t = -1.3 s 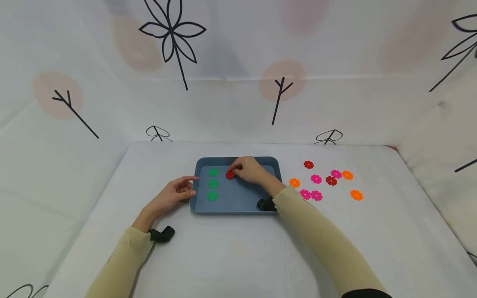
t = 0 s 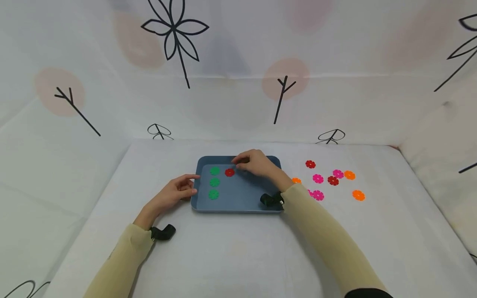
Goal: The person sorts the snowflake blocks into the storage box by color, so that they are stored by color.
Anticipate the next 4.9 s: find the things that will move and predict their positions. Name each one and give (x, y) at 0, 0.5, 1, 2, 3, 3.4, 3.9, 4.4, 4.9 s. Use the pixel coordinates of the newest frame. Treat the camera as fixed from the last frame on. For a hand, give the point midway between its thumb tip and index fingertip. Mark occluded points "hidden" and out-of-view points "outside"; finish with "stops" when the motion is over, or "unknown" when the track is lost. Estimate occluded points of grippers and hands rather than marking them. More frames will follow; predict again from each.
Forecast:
red snowflake block: (310, 164) (310, 164) (310, 164) (311, 165) (313, 163) (314, 161) (301, 153) (269, 154) (243, 168)
right hand: (241, 165) (264, 155) (309, 155) (320, 165) (322, 162) (323, 158) (311, 150) (279, 153) (251, 166)

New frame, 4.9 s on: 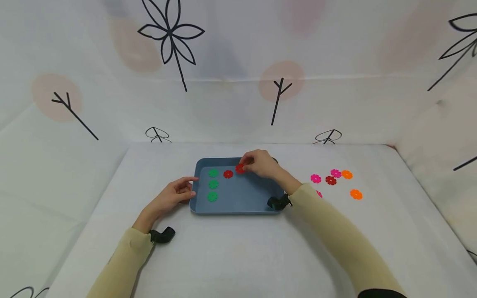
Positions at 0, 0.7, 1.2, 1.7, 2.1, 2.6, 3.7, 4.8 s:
red snowflake block: (241, 169) (229, 181) (229, 183) stops
right hand: (249, 167) (237, 177) (236, 180) (236, 181) (236, 179) (244, 169) (337, 170) (338, 181)

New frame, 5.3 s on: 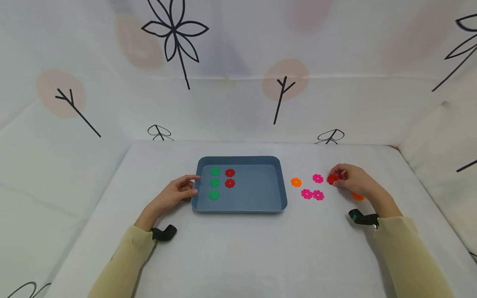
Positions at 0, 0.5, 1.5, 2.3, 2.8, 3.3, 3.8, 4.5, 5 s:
red snowflake block: (332, 179) (333, 179) (310, 172) (261, 174) (243, 181) (233, 190) (230, 193) stops
right hand: (340, 181) (341, 180) (320, 172) (270, 173) (251, 179) (239, 188) (237, 189) (236, 189) (249, 178)

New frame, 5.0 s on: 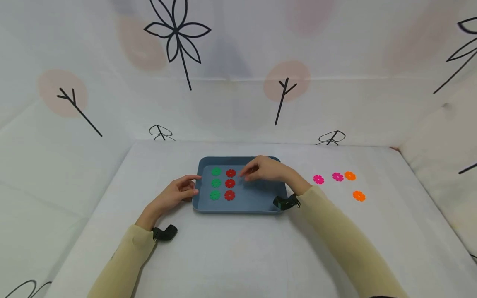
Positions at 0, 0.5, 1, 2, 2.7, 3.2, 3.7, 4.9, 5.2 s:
orange snowflake block: (297, 183) (297, 183) (297, 183) (296, 182) (296, 182) (297, 182) (298, 182) (288, 170) (285, 167)
right hand: (250, 178) (278, 169) (303, 174) (304, 182) (303, 184) (304, 184) (307, 181) (298, 168) (294, 163)

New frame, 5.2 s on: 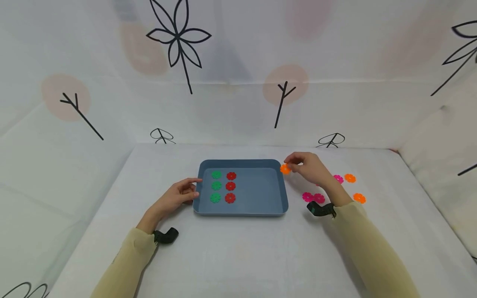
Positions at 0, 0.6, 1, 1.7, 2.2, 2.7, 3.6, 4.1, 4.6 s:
orange snowflake block: (285, 169) (270, 165) (259, 166) (246, 172) (245, 176) stops
right hand: (294, 165) (279, 162) (267, 163) (256, 170) (254, 175) (253, 176) (255, 175) (265, 166) (295, 159)

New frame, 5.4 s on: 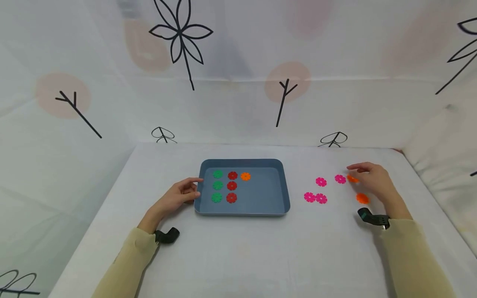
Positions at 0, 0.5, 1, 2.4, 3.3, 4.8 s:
orange snowflake block: (353, 179) (352, 177) (353, 177) (356, 177) (326, 176) (271, 170)
right hand: (358, 171) (360, 176) (360, 177) (365, 175) (335, 174) (280, 170)

